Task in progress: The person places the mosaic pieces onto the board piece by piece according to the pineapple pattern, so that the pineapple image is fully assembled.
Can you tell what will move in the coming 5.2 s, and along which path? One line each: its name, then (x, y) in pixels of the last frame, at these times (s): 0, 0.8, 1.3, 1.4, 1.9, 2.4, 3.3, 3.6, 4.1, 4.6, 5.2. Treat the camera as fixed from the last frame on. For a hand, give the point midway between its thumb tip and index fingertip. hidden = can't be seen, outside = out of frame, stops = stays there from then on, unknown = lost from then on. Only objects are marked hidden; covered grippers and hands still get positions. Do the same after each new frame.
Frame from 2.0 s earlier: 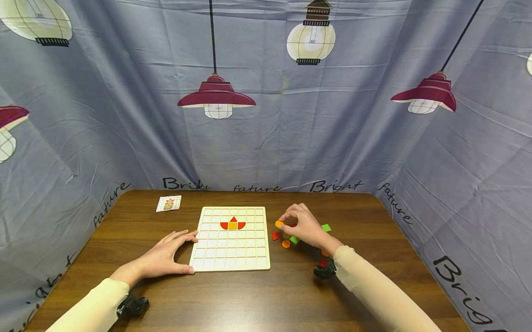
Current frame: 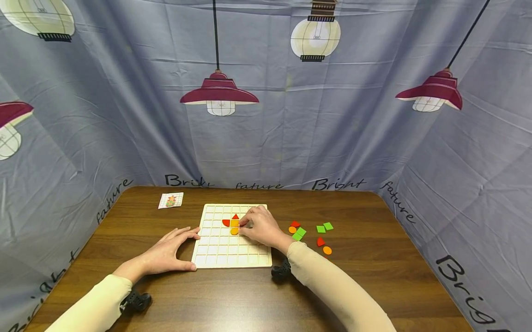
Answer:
red quarter-circle mosaic piece: (296, 224) (296, 224) (296, 224) (295, 224) (294, 221) (295, 220) (297, 220) (297, 219) (297, 220) (296, 220) (259, 224)
right hand: (244, 230) (300, 217) (304, 223) (302, 224) (298, 222) (298, 222) (302, 221) (302, 221) (301, 221) (301, 222) (264, 226)

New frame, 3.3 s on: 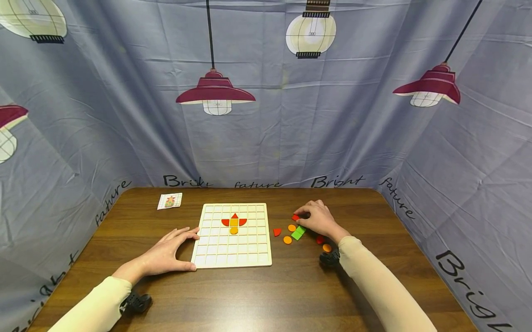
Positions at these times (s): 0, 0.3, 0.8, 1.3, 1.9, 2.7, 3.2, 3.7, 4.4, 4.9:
red quarter-circle mosaic piece: (296, 218) (296, 218) (296, 218) (295, 218) (258, 223) (242, 230) stops
right hand: (301, 219) (301, 219) (300, 220) (300, 220) (263, 225) (247, 231) (248, 231) (248, 231) (267, 218) (311, 221)

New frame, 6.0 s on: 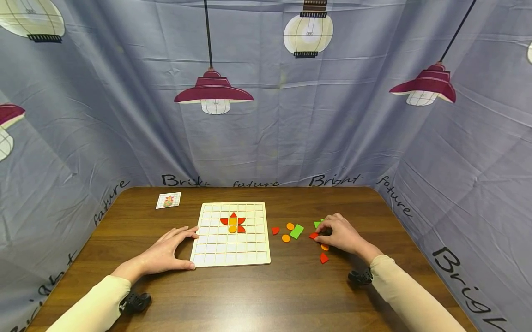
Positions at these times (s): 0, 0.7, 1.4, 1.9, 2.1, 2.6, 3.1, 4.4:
red quarter-circle mosaic piece: (313, 236) (312, 235) (313, 235) (310, 233) (299, 226) (242, 225) (223, 229) (223, 230)
right hand: (320, 238) (319, 237) (318, 236) (317, 234) (306, 228) (249, 227) (230, 229) (256, 220)

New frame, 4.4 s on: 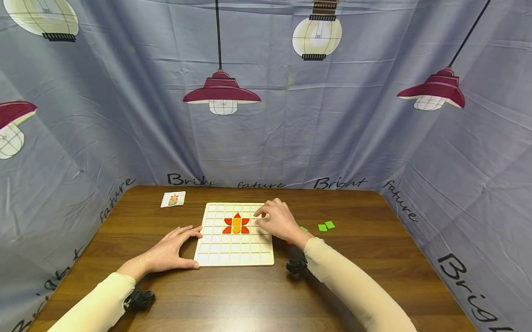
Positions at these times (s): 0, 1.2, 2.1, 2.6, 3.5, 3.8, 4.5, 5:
green square mosaic piece: hidden (303, 231) (302, 234) (299, 228) (237, 238) stops
right hand: (260, 221) (310, 231) (310, 236) (306, 231) (246, 238) (245, 238) (256, 227) (294, 218)

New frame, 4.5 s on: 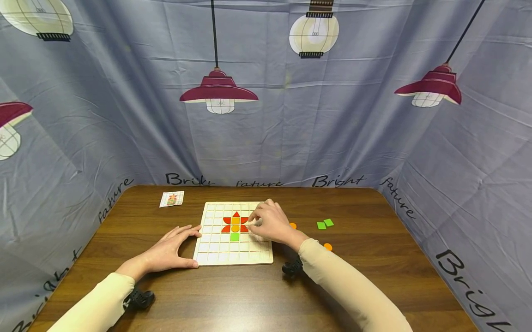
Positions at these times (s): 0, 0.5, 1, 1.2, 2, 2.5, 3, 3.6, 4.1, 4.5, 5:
orange round mosaic piece: (328, 246) (328, 246) (328, 246) (328, 246) (329, 247) (327, 246) (323, 246) (289, 231) (251, 232) (246, 237) (244, 236)
right hand: (254, 226) (292, 217) (318, 221) (327, 229) (333, 249) (332, 248) (329, 248) (294, 233) (256, 235) (251, 238) (250, 238)

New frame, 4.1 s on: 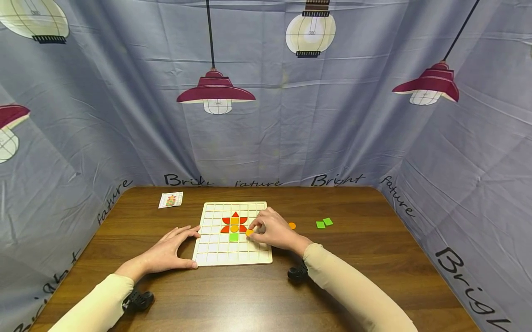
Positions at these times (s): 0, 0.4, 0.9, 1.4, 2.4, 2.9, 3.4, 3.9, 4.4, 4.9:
orange round mosaic piece: (292, 225) (292, 225) (292, 225) (292, 225) (292, 225) (292, 226) (292, 226) (291, 226) (288, 226) (258, 227)
right hand: (255, 235) (250, 238) (249, 238) (254, 234) (299, 225) (297, 227) (296, 227) (295, 228) (293, 228) (263, 230)

